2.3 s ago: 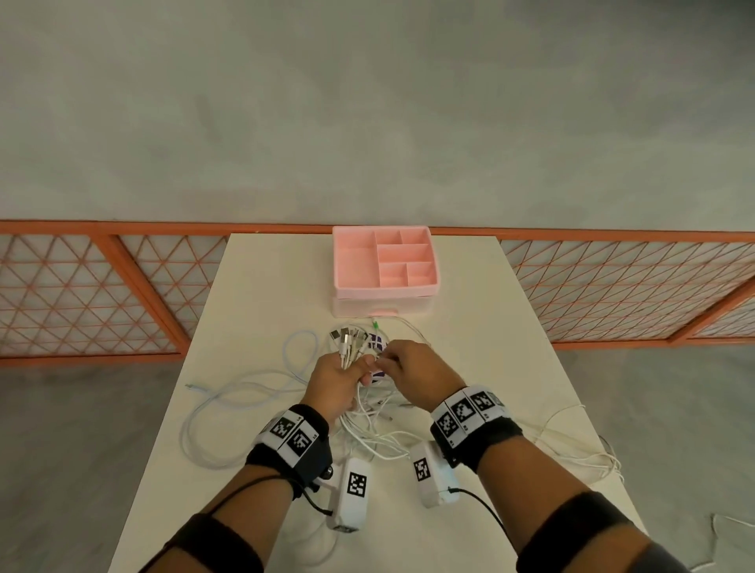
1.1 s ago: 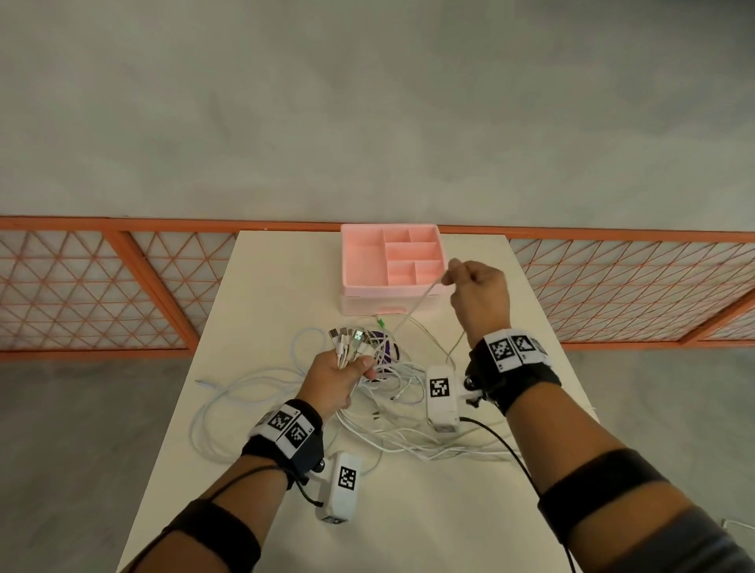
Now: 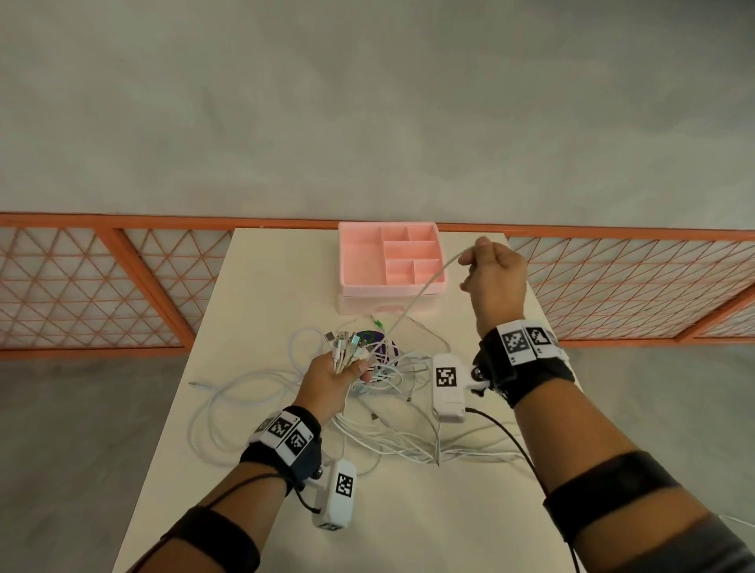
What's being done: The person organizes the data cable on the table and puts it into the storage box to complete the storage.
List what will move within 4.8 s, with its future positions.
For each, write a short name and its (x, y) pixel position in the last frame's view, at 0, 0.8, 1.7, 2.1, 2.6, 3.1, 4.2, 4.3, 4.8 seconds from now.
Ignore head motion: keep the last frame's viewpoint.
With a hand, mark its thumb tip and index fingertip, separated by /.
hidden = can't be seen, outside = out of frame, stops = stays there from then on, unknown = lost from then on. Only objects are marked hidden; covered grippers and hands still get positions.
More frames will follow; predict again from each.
bundle of white data cables: (380, 428) (374, 423) (376, 413) (374, 426) (381, 415) (378, 418) (386, 337) (393, 344) (425, 368)
left hand: (364, 357)/(368, 374) (376, 345)/(378, 366) (371, 338)/(371, 352) (368, 350)/(370, 365) (367, 345)/(364, 361) (343, 333)/(349, 344) (308, 228)/(320, 252) (293, 226)/(305, 250) (293, 254)/(304, 273)
right hand: (483, 241)/(461, 260) (432, 256)/(420, 274) (388, 331)/(397, 346) (451, 230)/(439, 238) (439, 296)/(451, 251) (476, 277)/(469, 294) (447, 375)/(461, 386) (486, 395)/(497, 407) (611, 429)/(605, 433)

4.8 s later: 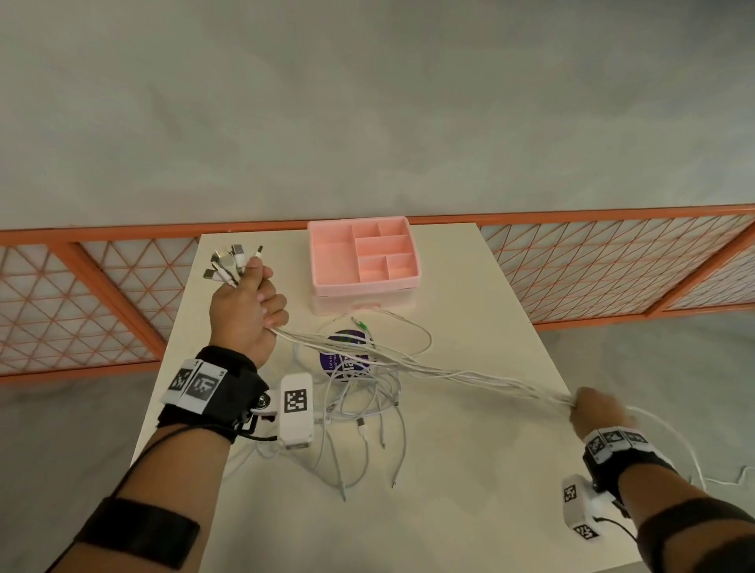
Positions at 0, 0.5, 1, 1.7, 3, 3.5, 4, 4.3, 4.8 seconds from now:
bundle of white data cables: (401, 364) (383, 461) (351, 459) (353, 448) (344, 393) (355, 402) (358, 417) (360, 421) (361, 425)
white cable with green tape: hidden hidden hidden (392, 355) (378, 361) (391, 321) (372, 278) (376, 320) (372, 298)
left hand: (255, 258)/(268, 277) (306, 346)/(306, 365) (309, 354)/(308, 373) (304, 348)/(314, 362) (275, 318)/(285, 334) (333, 317)/(321, 336) (351, 337)/(353, 354) (334, 339)/(331, 348) (349, 341)/(347, 353)
right hand: (585, 408)/(581, 412) (538, 457)/(542, 449) (376, 426)/(385, 427) (401, 338)/(409, 335) (383, 377)/(384, 382) (392, 313)/(380, 312) (379, 280)/(377, 263) (402, 335)/(381, 327) (379, 280)/(378, 310)

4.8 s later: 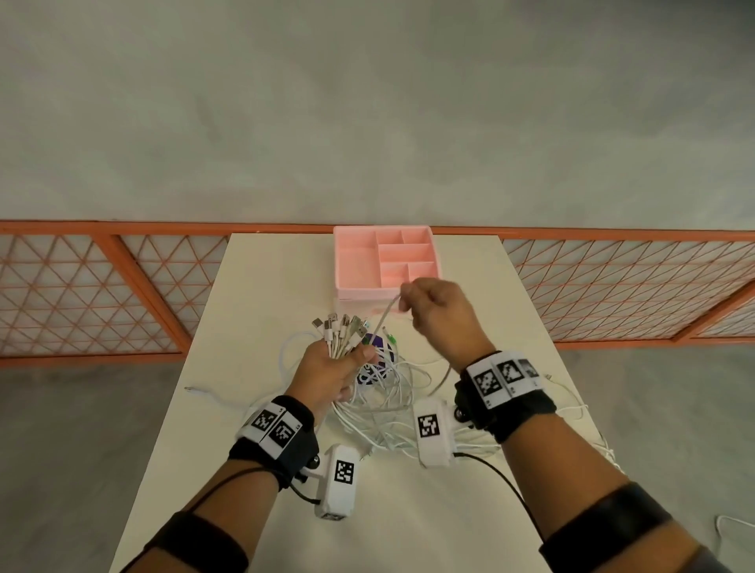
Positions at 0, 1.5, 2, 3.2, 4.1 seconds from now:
bundle of white data cables: (377, 425) (377, 428) (386, 434) (376, 403) (390, 423)
white cable with green tape: (395, 301) (385, 304) (504, 149) hidden (577, 314)
left hand: (370, 342)/(367, 354) (362, 365)/(358, 361) (347, 366)/(340, 368) (373, 317)/(377, 326) (348, 322)/(351, 341)
right hand: (403, 284)/(401, 313) (403, 294)/(392, 307) (524, 176)/(499, 172) (372, 357)/(368, 372) (589, 307)/(586, 300)

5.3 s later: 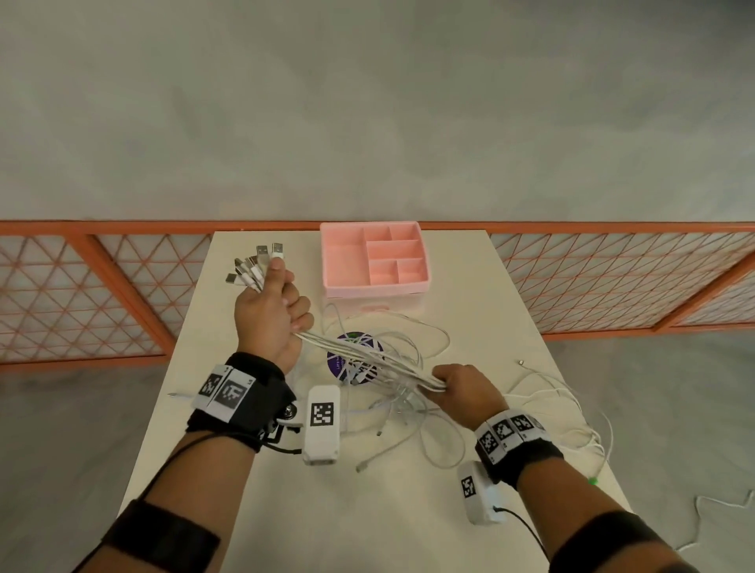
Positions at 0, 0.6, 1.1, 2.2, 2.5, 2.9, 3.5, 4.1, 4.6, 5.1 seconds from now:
bundle of white data cables: (368, 357) (381, 352) (382, 353) (399, 459) (393, 454) (385, 439) (370, 418) (368, 418) (372, 421) (371, 408)
left hand: (276, 259)/(289, 283) (264, 257)/(277, 279) (225, 241)/(245, 261) (343, 332)/(340, 352) (342, 334)/(336, 354) (342, 330)/(325, 352) (335, 334)/(340, 338) (344, 327)/(352, 349) (345, 333)/(351, 352) (316, 308)/(317, 331)
right hand: (420, 385)/(443, 397) (464, 379)/(470, 385) (487, 409)/(495, 407) (502, 441)/(525, 458) (503, 453)/(516, 443) (510, 347)/(514, 347) (388, 319)/(364, 314) (350, 333)/(359, 364) (348, 358)/(367, 378) (427, 389)/(419, 396)

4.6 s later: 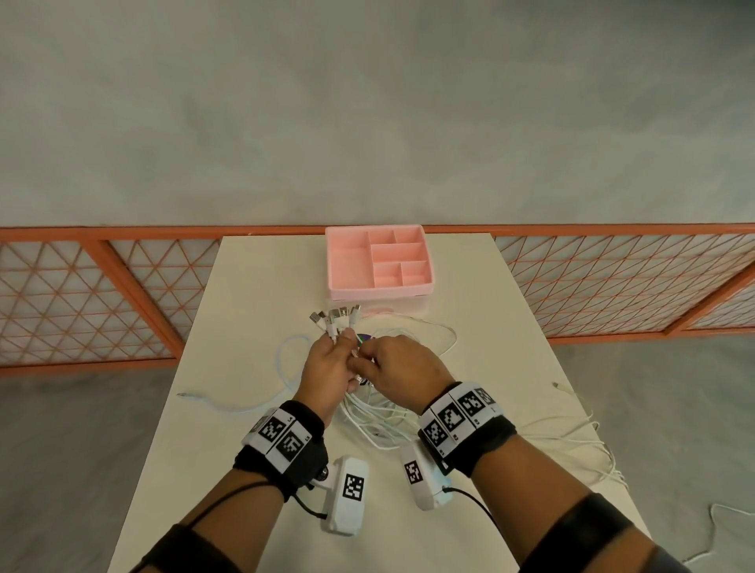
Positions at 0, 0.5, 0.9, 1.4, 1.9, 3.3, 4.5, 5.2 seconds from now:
bundle of white data cables: (375, 419) (374, 407) (370, 395) (374, 410) (372, 416) (369, 427) (389, 383) (328, 376)
left hand: (348, 333)/(354, 352) (320, 309)/(321, 331) (362, 301)/(370, 314) (350, 324)/(351, 330) (362, 334)/(361, 339) (357, 365)/(352, 365) (318, 278)/(332, 296) (302, 295)/(313, 312)
right hand: (351, 358)/(370, 377) (430, 389)/(422, 397) (374, 327)/(365, 327) (439, 289)/(423, 271) (374, 328)/(382, 340) (370, 247)/(362, 257) (496, 367)/(513, 387) (324, 380)/(331, 416)

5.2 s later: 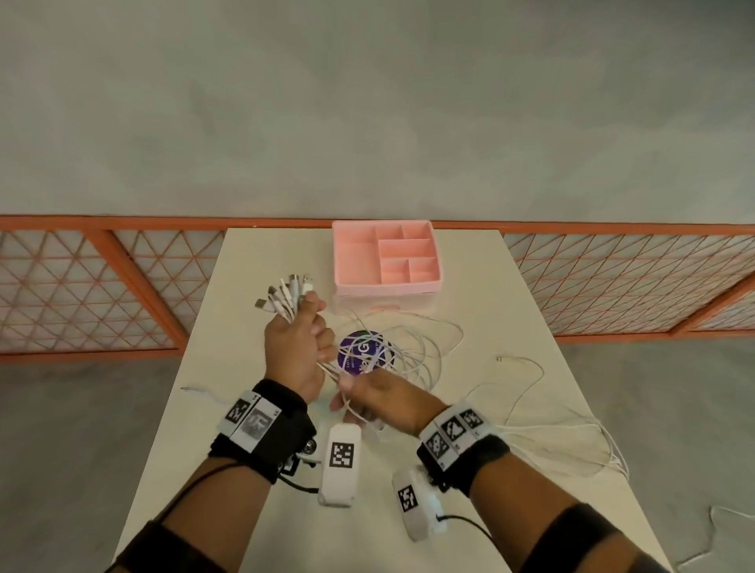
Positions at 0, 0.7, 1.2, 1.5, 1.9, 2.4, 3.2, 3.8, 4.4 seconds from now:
bundle of white data cables: (336, 376) (410, 374) (409, 446) (399, 451) (351, 444) (355, 450) (360, 414) (338, 415) (354, 428)
left hand: (310, 292)/(322, 309) (234, 270)/(247, 282) (332, 348)/(333, 367) (337, 349)/(336, 369) (356, 368)/(358, 384) (355, 358)/(356, 381) (358, 390)/(359, 383) (300, 349)/(306, 365) (318, 348)/(321, 365)
right hand: (333, 380)/(338, 416) (617, 429)/(616, 437) (560, 447)/(579, 428) (526, 423)/(528, 385) (332, 339)/(331, 311) (330, 356)/(359, 313) (347, 422)/(358, 455) (338, 400)/(358, 417) (377, 363)/(371, 372)

